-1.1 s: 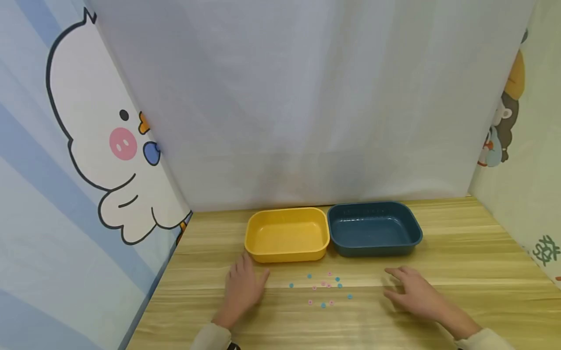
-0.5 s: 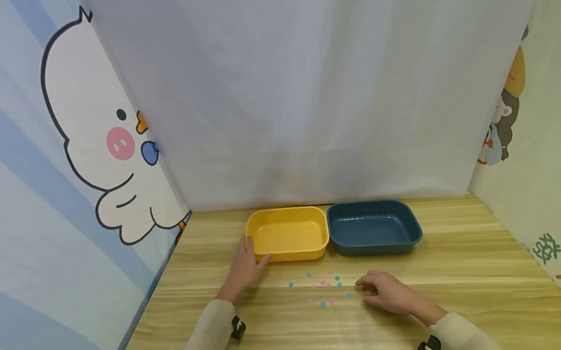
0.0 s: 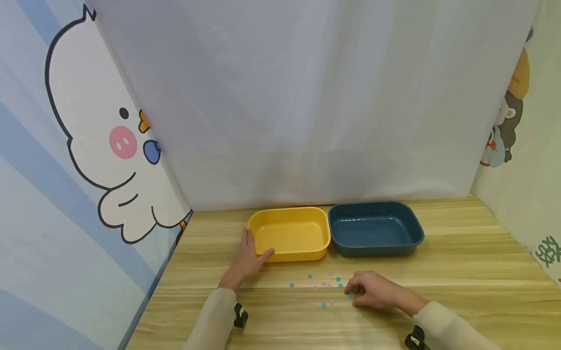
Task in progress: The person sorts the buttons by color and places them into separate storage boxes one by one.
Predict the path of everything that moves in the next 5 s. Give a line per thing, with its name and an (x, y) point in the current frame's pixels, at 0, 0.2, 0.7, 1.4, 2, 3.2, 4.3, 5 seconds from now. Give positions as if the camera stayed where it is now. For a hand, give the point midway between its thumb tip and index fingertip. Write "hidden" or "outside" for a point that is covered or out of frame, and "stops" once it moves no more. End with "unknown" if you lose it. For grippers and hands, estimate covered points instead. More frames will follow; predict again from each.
small blue button: (351, 297) (351, 297) (350, 296) (350, 298) (351, 288) (326, 245) (317, 234) (317, 231)
right hand: (340, 291) (340, 291) (340, 290) (342, 291) (344, 280) (319, 241) (311, 232) (310, 229)

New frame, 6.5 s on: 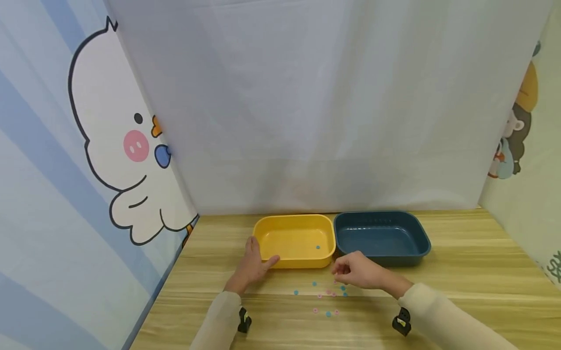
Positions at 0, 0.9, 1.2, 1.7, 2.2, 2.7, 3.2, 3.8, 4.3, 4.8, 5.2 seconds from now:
small blue button: (345, 294) (345, 294) (345, 294) (346, 294) (347, 295) (351, 292) (349, 282) (339, 267) (330, 250) (326, 243) (327, 238)
right hand: (327, 271) (337, 287) (336, 288) (337, 287) (341, 288) (346, 285) (343, 276) (333, 262) (324, 246) (321, 241) (321, 237)

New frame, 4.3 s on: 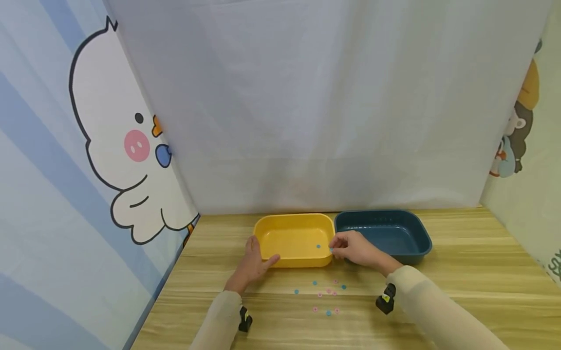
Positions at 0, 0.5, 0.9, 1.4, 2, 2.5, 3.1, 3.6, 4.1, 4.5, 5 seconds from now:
small blue button: (330, 249) (327, 242) (328, 238) (327, 235) (328, 235) (325, 253) stops
right hand: (324, 246) (322, 240) (322, 236) (321, 234) (321, 233) (320, 232) (325, 240) (332, 259) (336, 278) stops

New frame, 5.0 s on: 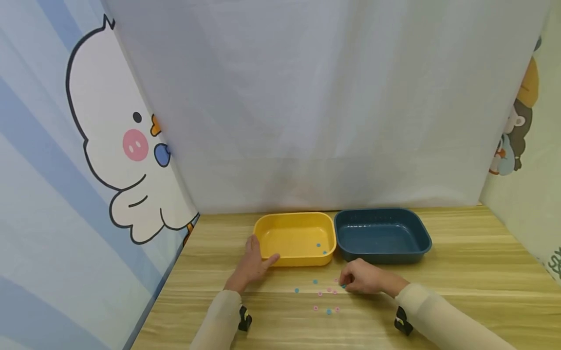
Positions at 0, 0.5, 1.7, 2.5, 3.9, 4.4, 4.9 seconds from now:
small blue button: (344, 286) (343, 287) (336, 271) (320, 245) (318, 235) (319, 250) (319, 250)
right hand: (337, 280) (338, 281) (330, 267) (315, 243) (313, 234) (313, 233) (313, 247)

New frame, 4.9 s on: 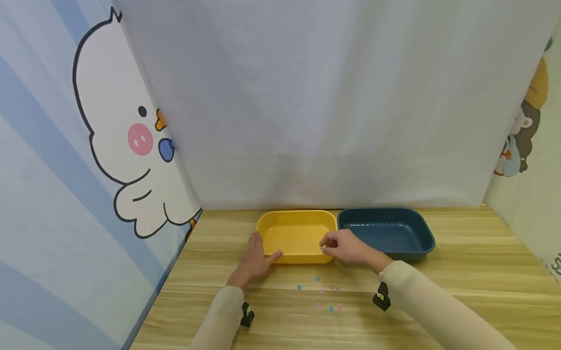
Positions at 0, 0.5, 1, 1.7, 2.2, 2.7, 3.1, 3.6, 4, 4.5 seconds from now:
small blue button: (331, 308) (331, 308) (331, 308) (331, 308) (331, 308) (330, 310) (330, 311) (327, 290) (327, 279) (327, 255)
right hand: (316, 245) (322, 279) (326, 300) (323, 302) (323, 302) (324, 302) (326, 302) (322, 283) (321, 273) (321, 251)

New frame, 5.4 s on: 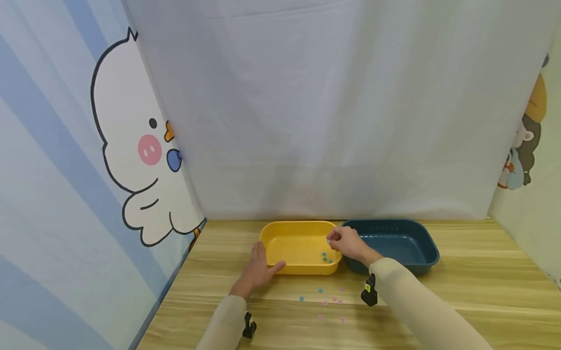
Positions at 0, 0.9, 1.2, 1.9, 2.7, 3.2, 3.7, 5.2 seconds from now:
right hand: (322, 238) (323, 233) (322, 236) (319, 266) (314, 281) stops

